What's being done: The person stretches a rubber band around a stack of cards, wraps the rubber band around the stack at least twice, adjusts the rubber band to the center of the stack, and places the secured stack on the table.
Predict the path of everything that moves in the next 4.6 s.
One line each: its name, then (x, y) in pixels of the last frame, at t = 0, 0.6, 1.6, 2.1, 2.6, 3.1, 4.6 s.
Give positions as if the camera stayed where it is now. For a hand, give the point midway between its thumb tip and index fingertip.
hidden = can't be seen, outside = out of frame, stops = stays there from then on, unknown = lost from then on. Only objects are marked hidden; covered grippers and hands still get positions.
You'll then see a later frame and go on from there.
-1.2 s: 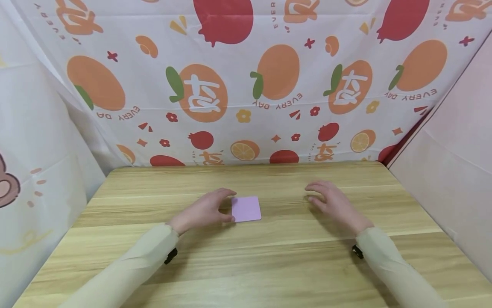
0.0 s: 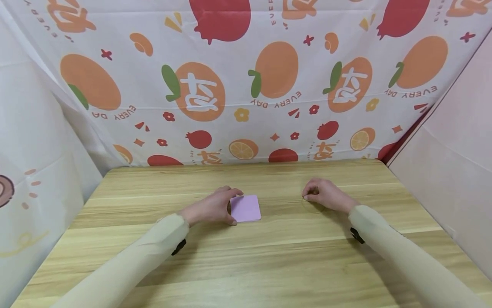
stack of pink cards: (245, 209) (245, 207) (245, 207) (245, 200) (247, 198) (250, 201) (256, 206)
thin tan rubber band: (304, 198) (304, 198) (294, 191) (288, 194) (280, 192) (270, 194) (265, 196)
right hand: (292, 198) (292, 197) (286, 192) (274, 190) (265, 191) (251, 199) (250, 200)

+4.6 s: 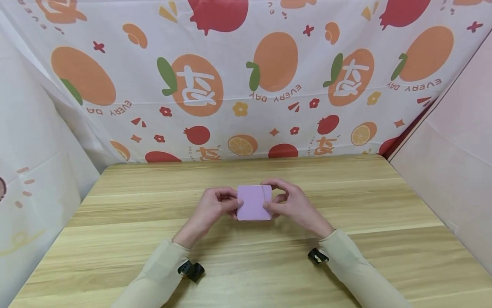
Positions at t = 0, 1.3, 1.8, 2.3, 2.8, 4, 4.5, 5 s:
stack of pink cards: (254, 203) (232, 183) (239, 188) (236, 185) (245, 187) (256, 201) (248, 197) (244, 196)
thin tan rubber band: (264, 192) (237, 181) (251, 184) (246, 187) (253, 186) (268, 204) (257, 196) (254, 194)
left hand: (229, 202) (207, 188) (214, 192) (211, 190) (218, 191) (229, 202) (222, 198) (218, 197)
right hand: (249, 197) (232, 211) (245, 189) (244, 197) (251, 197) (251, 197) (249, 197) (245, 198)

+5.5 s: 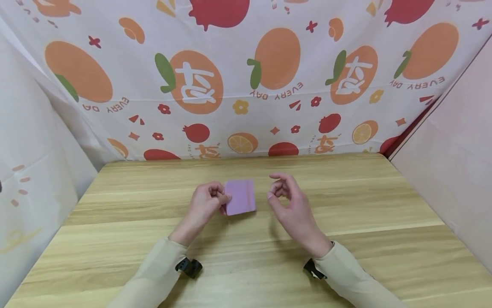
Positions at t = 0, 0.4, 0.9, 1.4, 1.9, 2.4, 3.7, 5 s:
stack of pink cards: (241, 197) (244, 196) (248, 199) (252, 204) (257, 209) (259, 213) (247, 197) (246, 195)
thin tan rubber band: (249, 196) (254, 195) (257, 198) (261, 204) (266, 209) (268, 214) (255, 197) (254, 194)
left hand: (216, 198) (218, 197) (222, 199) (226, 204) (231, 208) (235, 210) (222, 197) (220, 194)
right hand: (255, 187) (261, 181) (259, 185) (256, 189) (254, 194) (253, 198) (249, 200) (244, 213)

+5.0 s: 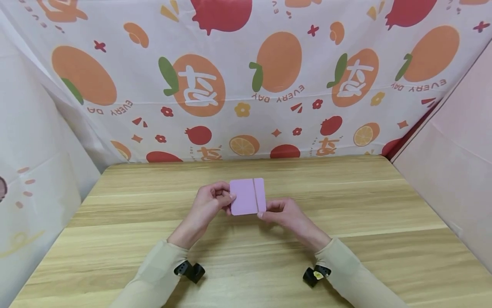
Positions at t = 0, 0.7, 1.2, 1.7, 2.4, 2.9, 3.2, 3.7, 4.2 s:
stack of pink cards: (248, 197) (249, 197) (249, 196) (249, 195) (252, 198) (250, 197) (252, 201) (256, 207) (261, 214)
thin tan rubber band: (256, 196) (257, 196) (257, 195) (256, 194) (258, 197) (255, 196) (257, 199) (262, 207) (267, 215)
left hand: (222, 196) (222, 196) (223, 196) (222, 196) (226, 198) (224, 197) (226, 201) (231, 207) (237, 213)
right hand: (245, 215) (245, 217) (244, 215) (244, 215) (240, 218) (240, 216) (246, 206) (250, 196) (255, 196)

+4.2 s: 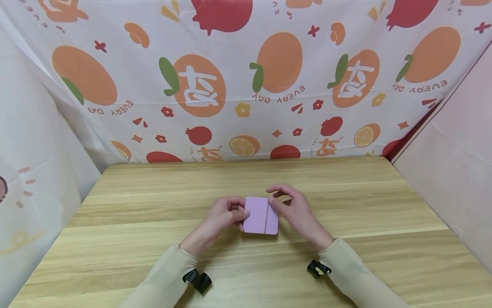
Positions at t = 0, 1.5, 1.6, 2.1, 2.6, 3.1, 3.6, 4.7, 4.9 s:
stack of pink cards: (261, 215) (263, 217) (262, 216) (254, 205) (252, 200) (255, 202) (254, 203) (262, 214) (263, 217)
thin tan rubber band: (267, 216) (268, 218) (267, 217) (258, 205) (256, 200) (258, 201) (257, 203) (265, 215) (266, 217)
left hand: (237, 213) (240, 214) (238, 213) (229, 204) (226, 200) (228, 201) (228, 203) (237, 213) (239, 215)
right hand: (255, 196) (254, 198) (254, 198) (250, 210) (245, 222) (243, 222) (247, 209) (254, 199) (254, 201)

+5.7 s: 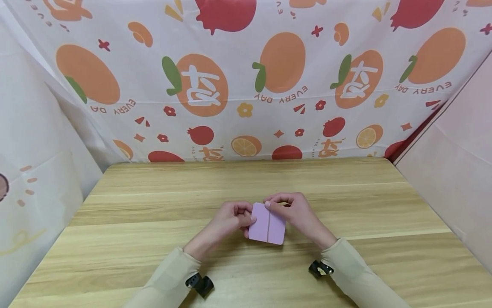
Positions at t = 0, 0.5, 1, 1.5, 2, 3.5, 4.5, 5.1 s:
stack of pink cards: (268, 223) (265, 219) (254, 205) (255, 204) (255, 199) (255, 201) (257, 208) (259, 207)
thin tan rubber band: (269, 224) (267, 219) (256, 205) (256, 203) (256, 199) (256, 201) (257, 208) (260, 207)
left hand: (244, 220) (241, 216) (229, 203) (229, 202) (228, 200) (230, 201) (231, 207) (236, 204)
right hand: (254, 207) (252, 202) (248, 206) (245, 218) (244, 222) (243, 221) (251, 209) (253, 209)

